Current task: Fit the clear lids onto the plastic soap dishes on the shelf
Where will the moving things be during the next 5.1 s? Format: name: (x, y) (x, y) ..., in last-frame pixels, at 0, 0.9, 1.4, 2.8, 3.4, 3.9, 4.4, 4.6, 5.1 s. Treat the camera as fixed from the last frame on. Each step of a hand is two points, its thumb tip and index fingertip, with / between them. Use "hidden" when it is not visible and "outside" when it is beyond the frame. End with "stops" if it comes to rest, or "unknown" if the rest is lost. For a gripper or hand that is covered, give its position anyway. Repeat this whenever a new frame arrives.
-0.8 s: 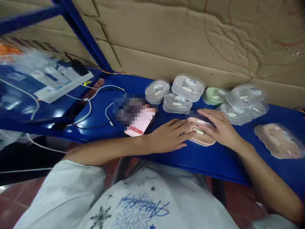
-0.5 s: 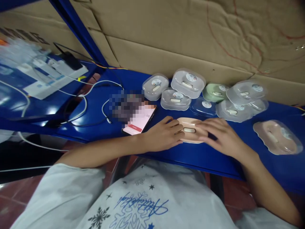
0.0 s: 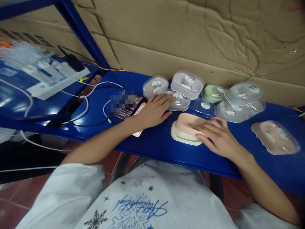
peach soap dish tray: (192, 125) (204, 126) stops
grey soap dish tray: (176, 102) (176, 115) (173, 116) stops
clear lid with sticker: (177, 99) (178, 112) (174, 114) stops
lavender soap dish tray: (187, 85) (189, 94) (192, 93) (201, 104) (198, 105) stops
clear lid with sticker: (155, 85) (155, 85) (155, 85) (158, 86) (157, 85) (155, 80) (146, 78) (140, 82) (140, 82)
green soap dish tray: hidden (177, 84) (177, 84) (177, 84) (179, 86) (183, 90) stops
clear lid with sticker: hidden hidden hidden (182, 83) (181, 82) (182, 80) (182, 79) stops
left hand: (171, 112)/(179, 102) (179, 125)/(177, 120) (172, 127)/(183, 118) (154, 88)/(154, 82) (160, 103)/(158, 93) (157, 88)/(156, 87) (161, 94)/(156, 80) (157, 90)/(151, 81) (159, 92)/(157, 82)
right hand: (199, 135)/(190, 127) (202, 87)/(198, 81) (194, 101)/(195, 80) (194, 90)/(191, 86) (182, 93)/(175, 78) (187, 80)/(183, 79) (186, 98)/(182, 91) (183, 92)/(181, 91) (208, 108)/(202, 108)

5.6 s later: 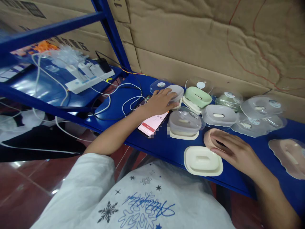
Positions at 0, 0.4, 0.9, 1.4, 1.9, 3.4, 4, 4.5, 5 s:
peach soap dish tray: (218, 141) (220, 142) (253, 149) stops
cream soap dish base: (203, 161) (203, 161) (203, 161) (209, 147) (214, 152) stops
grey soap dish tray: (185, 122) (185, 122) (185, 122) (185, 122) (186, 122) (189, 117) (188, 117) (188, 116) (187, 114)
clear lid with sticker: (187, 119) (187, 119) (187, 119) (187, 119) (190, 120) (194, 120) (193, 120) (193, 119) (193, 122)
lavender soap dish tray: (219, 116) (219, 116) (219, 116) (219, 116) (219, 115) (226, 128) stops
left hand: (176, 103)/(177, 95) (177, 105)/(178, 96) (174, 102)/(176, 92) (182, 122)/(182, 115) (183, 132)/(187, 121) (182, 124)/(180, 119) (184, 125)/(181, 119) (184, 121)/(184, 117) (162, 99)/(161, 94)
right hand: (215, 149)/(210, 137) (215, 149)/(212, 137) (215, 167)/(211, 148) (211, 159)/(204, 142) (218, 124)/(211, 117) (265, 115)/(263, 96) (271, 99)/(277, 95) unknown

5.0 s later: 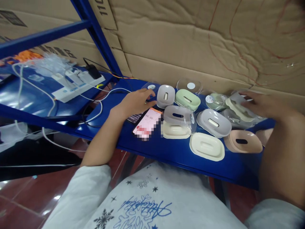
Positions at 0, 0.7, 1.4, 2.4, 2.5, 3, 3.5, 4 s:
clear lid with sticker: (186, 121) (186, 121) (186, 121) (186, 121) (186, 121) (186, 121) (184, 128) (187, 120)
lavender soap dish tray: (214, 123) (214, 123) (214, 123) (214, 123) (214, 123) (214, 123) (214, 122) (211, 114)
clear lid with sticker: (213, 99) (213, 100) (209, 89) hidden hidden (218, 92) stops
left hand: (154, 102)/(153, 97) (151, 106)/(147, 100) (147, 101)/(144, 96) (162, 117)/(161, 107) (162, 117)/(160, 106) (165, 109)/(159, 99) (182, 129)/(176, 126) (182, 136)/(184, 133)

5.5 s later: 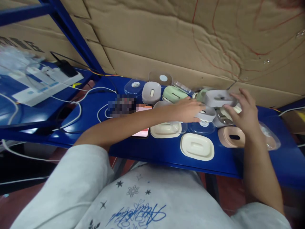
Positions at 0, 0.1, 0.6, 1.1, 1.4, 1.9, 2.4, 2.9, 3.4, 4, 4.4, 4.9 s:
peach soap dish tray: (233, 137) (233, 137) (233, 137) (233, 137) (233, 137) (233, 137) (233, 137) (233, 137) (233, 137) (248, 165) (244, 159) (241, 162)
lavender soap dish tray: (205, 114) (205, 115) (209, 103) (203, 104) (199, 111) stops
grey soap dish tray: (220, 99) (219, 100) (210, 92) stops
cream soap dish base: (231, 111) (231, 111) (224, 107) (216, 103) stops
grey soap dish tray: (223, 118) (223, 118) (223, 118) (223, 118) (231, 118) (226, 115) (225, 116) (232, 125) (239, 108) (226, 125) stops
clear lid with sticker: hidden hidden hidden (229, 115) (232, 115) (232, 110) (241, 107) (257, 111) (258, 112) (258, 112) hidden hidden
peach soap dish tray: (269, 137) (269, 137) (269, 137) (269, 137) (269, 137) (269, 137) (269, 137) (269, 137) (258, 137) (257, 135) (263, 121) (248, 117)
clear lid with sticker: (271, 135) (271, 135) (271, 135) (271, 135) (271, 135) (271, 135) (271, 135) (271, 135) (260, 134) (267, 132) stops
left hand: (198, 120)/(202, 113) (200, 118)/(203, 113) (199, 107)/(200, 106) (190, 103)/(198, 103) (226, 117)/(233, 118) (237, 117)/(239, 118) (237, 125)/(233, 127) (225, 121)/(227, 126) (226, 110)/(233, 111) (241, 176)/(247, 176) (236, 165)/(240, 166) (231, 170)/(238, 170)
right hand: (226, 106)/(231, 94) (227, 108)/(233, 96) (221, 109)/(221, 99) (239, 112)/(239, 100) (246, 107)/(251, 99) (235, 114)/(231, 106) (238, 107)/(238, 103) (258, 117)/(252, 109) (261, 131)/(263, 125) (251, 138)/(251, 134) (261, 132)/(258, 126) (250, 129)/(247, 121)

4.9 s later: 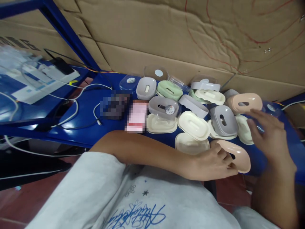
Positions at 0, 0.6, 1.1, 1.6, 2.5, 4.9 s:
peach soap dish tray: (234, 156) (236, 152) (191, 145) (177, 146) (177, 144) (287, 144)
cream soap dish base: (192, 144) (179, 146) (169, 148) (176, 156) (176, 157) hidden
clear lid with sticker: (167, 111) (167, 111) (167, 111) (167, 111) (167, 132) (287, 141)
cream soap dish base: (162, 124) (162, 124) (162, 124) (162, 124) (162, 124) (169, 143)
left hand: (226, 165)/(233, 166) (168, 157)/(167, 154) (165, 157)/(175, 149) (167, 160)/(173, 151) (160, 149)/(172, 130) (166, 156)/(171, 155)
right hand: (247, 124)/(244, 116) (233, 165)/(232, 154) (186, 161)/(182, 151) (178, 160)/(172, 149) (183, 157)/(194, 134) (259, 146)/(267, 137)

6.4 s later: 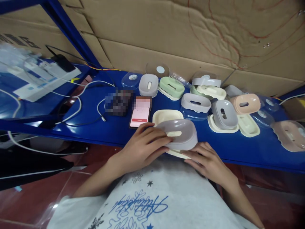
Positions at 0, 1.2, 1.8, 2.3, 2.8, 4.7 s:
clear lid with sticker: (194, 114) (194, 114) (194, 114) (193, 117) (182, 134) (293, 141)
grey soap dish tray: (177, 134) (181, 137) (183, 137) (182, 137) (182, 137) (291, 146)
left hand: (167, 146)/(172, 140) (162, 124)/(169, 119) (174, 149)/(175, 141) (172, 149)/(175, 140) (173, 148)/(179, 133) (170, 138)/(175, 135)
right hand: (187, 161)/(182, 154) (210, 138)/(209, 126) (211, 127)/(207, 118) (200, 126)/(197, 116) (187, 150)/(182, 139) (272, 154)/(302, 150)

